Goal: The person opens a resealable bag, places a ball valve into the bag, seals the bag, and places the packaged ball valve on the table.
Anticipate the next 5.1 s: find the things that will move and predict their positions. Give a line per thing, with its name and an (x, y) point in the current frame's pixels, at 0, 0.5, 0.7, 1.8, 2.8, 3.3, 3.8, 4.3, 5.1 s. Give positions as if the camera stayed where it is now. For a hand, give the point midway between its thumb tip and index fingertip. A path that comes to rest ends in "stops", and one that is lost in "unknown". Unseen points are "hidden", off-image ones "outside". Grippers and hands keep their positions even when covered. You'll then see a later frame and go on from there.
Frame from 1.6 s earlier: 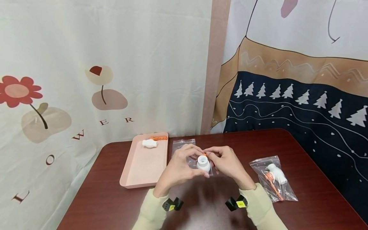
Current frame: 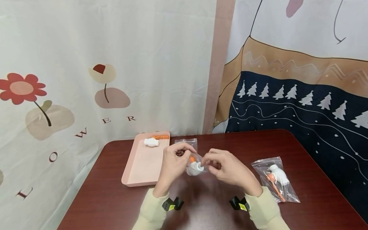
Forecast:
white ball valve with orange handle: (194, 167) (199, 171) (206, 174) (211, 170) (210, 165) (208, 164) (198, 167) (204, 173) (205, 172)
clear resealable plastic bag: (196, 165) (197, 169) (201, 174) (204, 168) (204, 164) (203, 163) (196, 164) (199, 170) (201, 170)
left hand: (187, 152) (184, 156) (183, 164) (187, 162) (186, 153) (187, 152) (191, 152) (196, 156) (197, 156)
right hand: (201, 167) (205, 170) (207, 167) (212, 159) (211, 154) (212, 154) (202, 155) (198, 159) (200, 160)

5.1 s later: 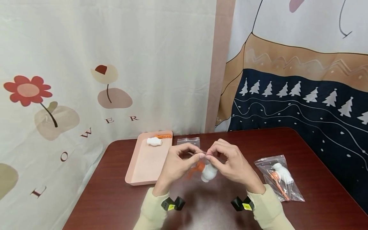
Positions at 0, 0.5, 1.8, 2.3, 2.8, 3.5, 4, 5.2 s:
white ball valve with orange handle: (208, 171) (207, 171) (207, 171) (205, 170) (204, 169) (201, 166) (198, 165) (205, 174)
clear resealable plastic bag: (203, 169) (201, 169) (203, 170) (201, 168) (200, 167) (196, 164) (194, 162) (200, 173)
left hand: (199, 156) (198, 157) (200, 156) (196, 153) (195, 153) (189, 150) (185, 147) (200, 154)

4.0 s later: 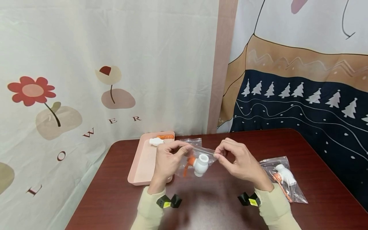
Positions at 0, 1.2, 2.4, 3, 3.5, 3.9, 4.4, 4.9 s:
white ball valve with orange handle: (200, 165) (206, 175) (197, 169) (195, 167) (196, 166) (197, 165) (203, 167) (219, 171)
clear resealable plastic bag: (196, 162) (201, 173) (193, 164) (192, 163) (193, 163) (194, 162) (198, 164) (211, 172)
left hand: (187, 147) (202, 154) (186, 147) (181, 145) (182, 145) (184, 146) (188, 147) (185, 151)
right hand: (210, 158) (201, 159) (203, 160) (205, 162) (209, 162) (209, 155) (208, 154) (217, 152)

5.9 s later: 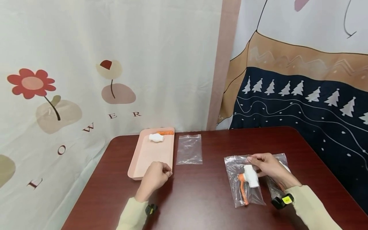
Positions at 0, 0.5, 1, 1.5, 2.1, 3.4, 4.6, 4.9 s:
clear resealable plastic bag: (244, 181) (248, 184) stops
clear resealable plastic bag: (190, 149) (190, 149) (190, 149) (190, 149) (190, 149) (190, 151) (196, 161) (197, 162)
right hand: (242, 161) (245, 167) (247, 164) (240, 158) (208, 155) (182, 158) (191, 170) (192, 165)

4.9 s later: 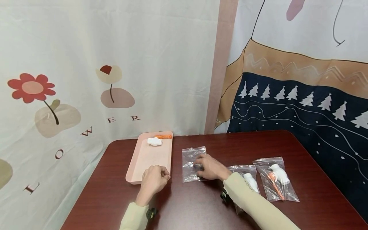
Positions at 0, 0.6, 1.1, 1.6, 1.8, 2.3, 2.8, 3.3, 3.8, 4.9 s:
clear resealable plastic bag: (195, 164) (196, 164) (195, 165) (197, 166) (197, 166) (196, 165) (198, 162) (202, 156) (207, 154) (207, 177)
left hand: (163, 178) (163, 178) (163, 178) (163, 178) (163, 178) (163, 178) (163, 177) (163, 178) (165, 177) (192, 161)
right hand: (190, 168) (198, 151) (197, 151) (197, 154) (197, 153) (199, 151) (202, 146) (207, 143) (211, 143) (201, 158)

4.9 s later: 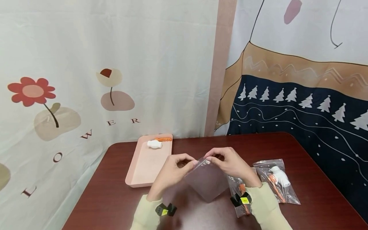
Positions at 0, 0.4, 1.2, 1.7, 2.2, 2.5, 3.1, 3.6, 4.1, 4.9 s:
clear resealable plastic bag: (206, 179) (210, 179) (202, 174) (199, 172) (197, 172) (196, 172) (196, 171) (197, 169) (197, 171) (200, 171)
left hand: (192, 163) (195, 170) (194, 172) (194, 170) (195, 172) (195, 171) (194, 170) (193, 168) (192, 170) (190, 170)
right hand: (201, 160) (199, 161) (199, 156) (195, 164) (193, 167) (194, 167) (191, 171) (193, 169) (196, 170) (196, 163)

